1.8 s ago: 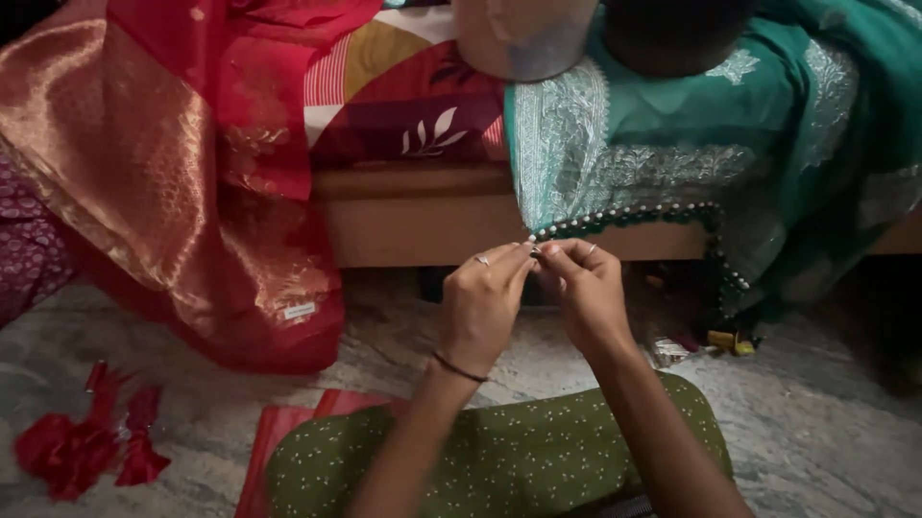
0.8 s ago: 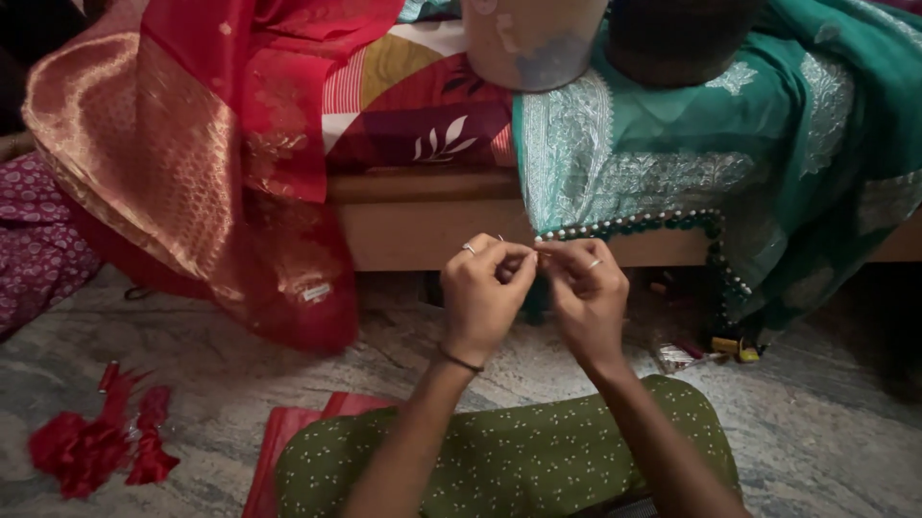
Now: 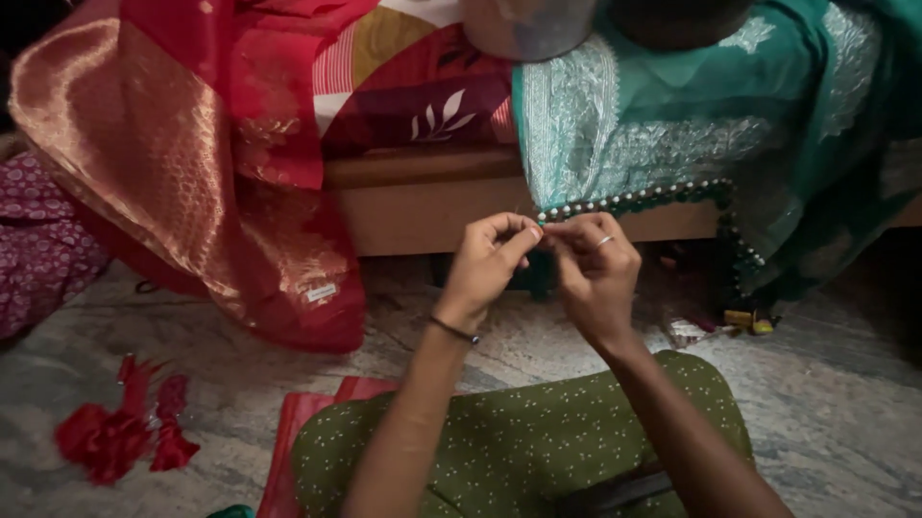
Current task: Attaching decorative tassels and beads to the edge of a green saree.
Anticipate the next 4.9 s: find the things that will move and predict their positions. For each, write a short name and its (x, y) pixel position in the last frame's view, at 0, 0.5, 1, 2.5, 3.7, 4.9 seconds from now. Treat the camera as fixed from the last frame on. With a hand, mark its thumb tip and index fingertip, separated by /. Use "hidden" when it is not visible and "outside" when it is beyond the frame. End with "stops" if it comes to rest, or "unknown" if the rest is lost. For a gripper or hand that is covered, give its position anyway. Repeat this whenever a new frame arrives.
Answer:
green saree with silver border: (681, 114) (687, 105) (687, 101) (700, 105) (696, 107) (706, 121)
green tassel thread bundle: (540, 269) (538, 256) (552, 249) (552, 244) (533, 251) (523, 257)
left hand: (536, 229)/(541, 235) (526, 219)/(521, 222) (553, 230)/(550, 221) (543, 218)/(537, 224) (500, 199)/(514, 227) (510, 243)/(515, 242)
right hand: (555, 237)/(550, 230) (569, 235)/(571, 234) (574, 222)/(573, 220) (595, 221)/(598, 217) (554, 217)/(556, 218) outside

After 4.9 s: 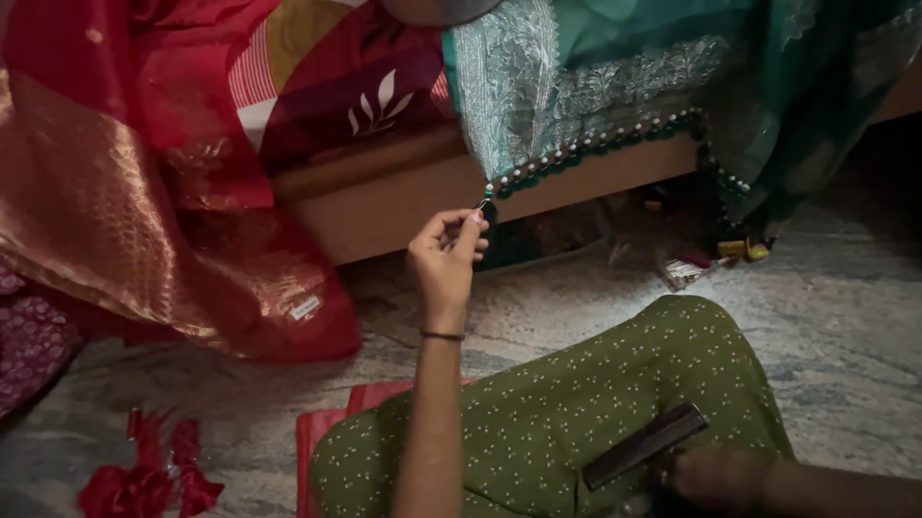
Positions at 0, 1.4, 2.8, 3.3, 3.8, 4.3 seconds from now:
green tassel thread bundle: (488, 227) (488, 236) (494, 244) (494, 269) (494, 268) (495, 261)
large black-handled scissors: hidden (602, 303) (656, 257) (620, 232) (603, 232) (603, 236)
left hand: (472, 216)/(477, 214) (474, 217)/(476, 222) (496, 210)/(508, 210) (487, 227)/(504, 224) (489, 229)/(506, 234) (492, 228)/(504, 233)
right hand: (684, 471)/(704, 466) (639, 339)/(649, 353) (663, 300)/(661, 282) (632, 294)/(637, 250) (617, 291)/(653, 256) (623, 295)/(660, 266)

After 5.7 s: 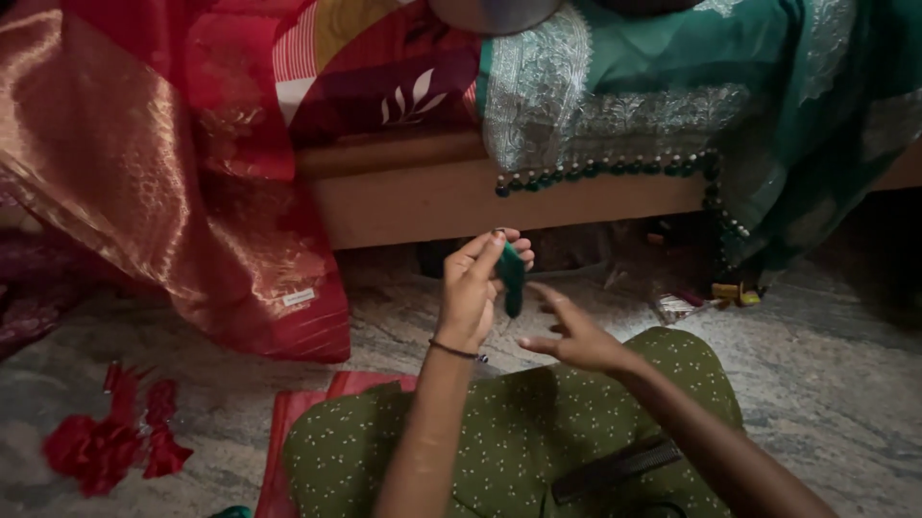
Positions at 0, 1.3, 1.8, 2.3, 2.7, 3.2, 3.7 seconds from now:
green saree with silver border: (655, 83) (679, 99) (704, 98) (714, 91) stops
green tassel thread bundle: (511, 275) (465, 443) (465, 443) hidden hidden hidden hidden
left hand: (495, 236)/(513, 236) (495, 203)/(514, 194) (555, 214)/(558, 214) (569, 197)/(574, 187) (560, 206)/(568, 199) stops
right hand: (520, 344)/(532, 282) (784, 175)/(748, 162) (881, 171)/(867, 150) outside/(908, 136) (919, 159)/(889, 134) (908, 166)/(881, 140) (907, 164)/(873, 137)

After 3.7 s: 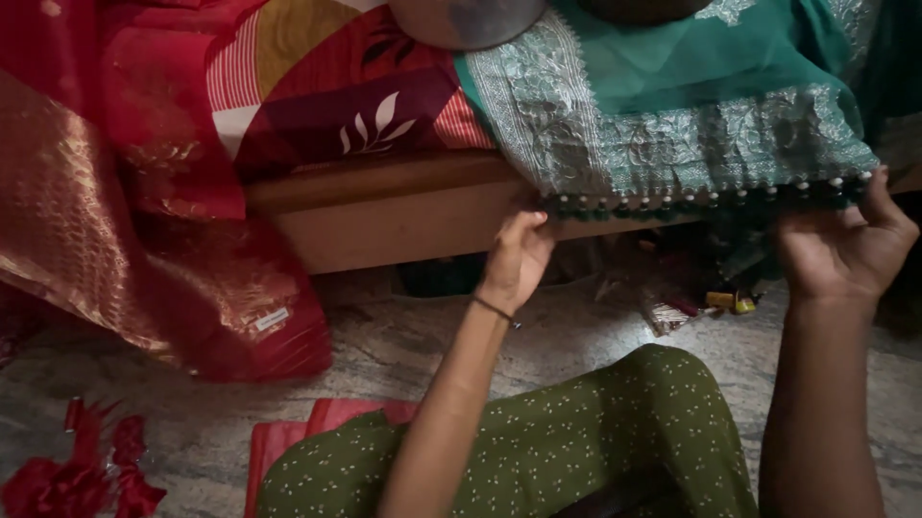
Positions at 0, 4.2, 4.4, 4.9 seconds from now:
green tassel thread bundle: hidden (456, 462) (484, 399) (509, 271)
left hand: (537, 216)/(541, 211) (489, 231)/(492, 231) (491, 236)/(496, 234) (494, 238)/(489, 234)
right hand: (887, 169)/(852, 140) (479, 489)/(476, 505) (499, 361)/(491, 340) (516, 233)/(509, 222)

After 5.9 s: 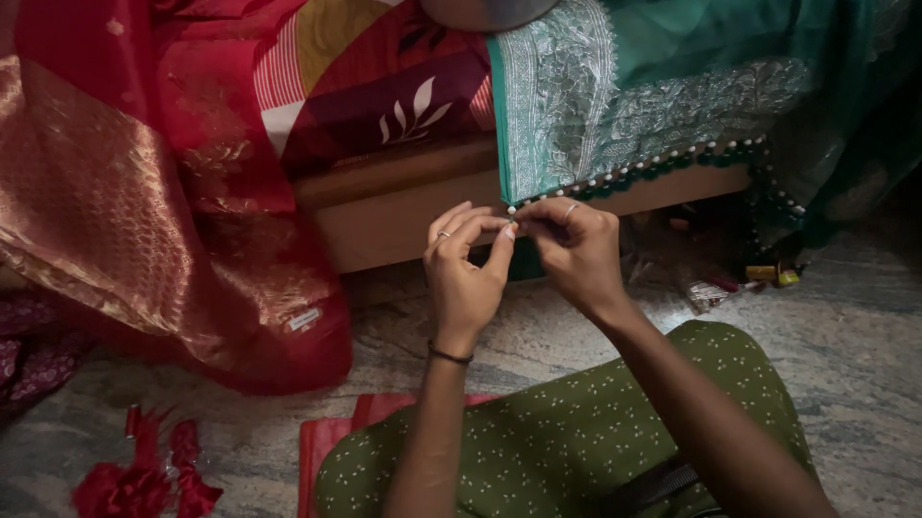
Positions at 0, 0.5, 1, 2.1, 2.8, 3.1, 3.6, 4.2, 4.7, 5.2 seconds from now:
green saree with silver border: (684, 70) (685, 66) (685, 67) (686, 77) (685, 76) (683, 81) (692, 77) (667, 79) stops
green tassel thread bundle: (526, 260) (526, 262) (540, 267) (514, 267) (504, 172) (503, 167) (512, 164) (499, 269) (498, 257) (506, 248)
left hand: (510, 231)/(507, 228) (509, 232)/(504, 232) (535, 242)/(539, 206) (503, 222)/(513, 203) (497, 224)/(522, 218) (499, 224)/(520, 219) (506, 237)/(507, 199) (492, 241)/(479, 239) (494, 245)/(479, 246) (494, 226)/(520, 228)
right hand: (528, 220)/(518, 212) (527, 217)/(523, 209) (545, 229)/(545, 216) (506, 193)/(496, 194) (509, 52)/(502, 55) (503, 49)/(499, 53) (534, 31)/(522, 32) (513, 325)/(507, 329) (496, 228)/(485, 238) (517, 246)/(500, 257)

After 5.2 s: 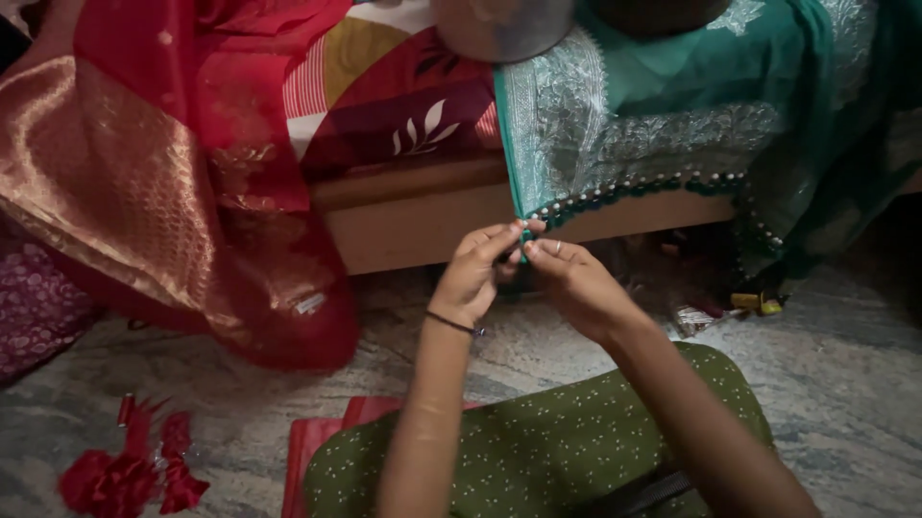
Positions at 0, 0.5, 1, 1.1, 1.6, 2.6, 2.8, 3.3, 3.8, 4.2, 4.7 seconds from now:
green tassel thread bundle: (524, 248) (549, 263) (525, 261) (523, 251) (521, 263) (535, 258) (525, 253) (524, 258) (524, 256) (543, 248) (525, 267)
dark comb: (648, 489) (648, 489) (648, 489) (648, 489) (648, 489) (611, 427) (587, 265) (587, 259) (592, 233) (644, 264) (609, 448)
left hand: (515, 226)/(538, 229) (522, 235)/(531, 231) (518, 240)/(534, 236) (516, 240)/(531, 238) (505, 242)/(514, 232) (522, 228)/(540, 227) (522, 226)/(539, 227) (520, 227)/(535, 229) (531, 225)/(537, 227) (536, 230)/(553, 235) (530, 256)/(540, 251)
right hand: (535, 246)/(518, 255) (569, 297)/(548, 310) (539, 298)/(530, 295) (550, 259)/(536, 252) (536, 240)/(521, 246) (619, 420)/(635, 427) (611, 290)/(586, 268) (613, 289)/(601, 264) (592, 234)/(568, 228) (603, 265)/(576, 255) (581, 329)/(572, 318)

